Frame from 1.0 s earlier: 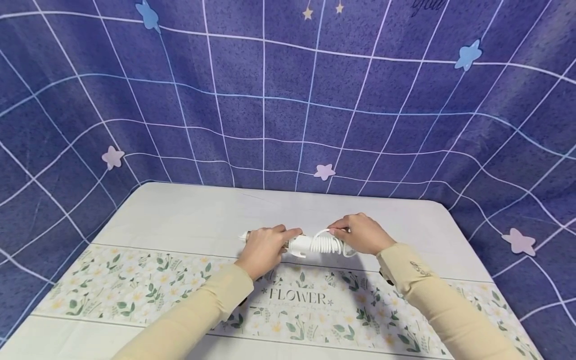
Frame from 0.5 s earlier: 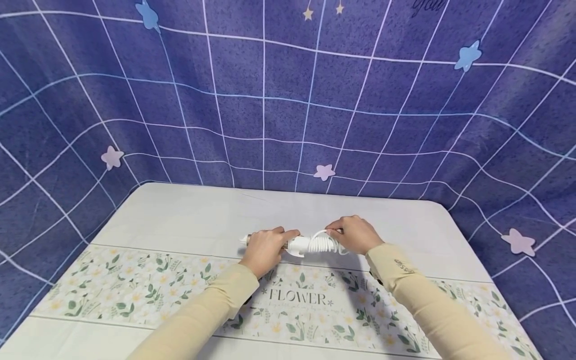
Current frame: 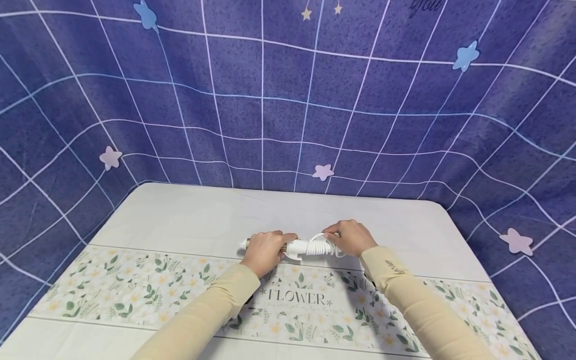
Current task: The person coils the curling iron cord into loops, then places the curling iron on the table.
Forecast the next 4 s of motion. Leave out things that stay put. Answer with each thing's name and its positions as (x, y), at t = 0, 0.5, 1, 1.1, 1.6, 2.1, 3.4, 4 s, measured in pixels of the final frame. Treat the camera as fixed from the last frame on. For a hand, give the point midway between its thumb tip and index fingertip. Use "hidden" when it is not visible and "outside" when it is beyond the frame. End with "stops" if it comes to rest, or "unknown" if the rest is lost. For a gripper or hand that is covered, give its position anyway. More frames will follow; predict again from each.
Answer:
left hand: (284, 246) (285, 246) (285, 248) (285, 249) (284, 245) (284, 243) (277, 241) (263, 241)

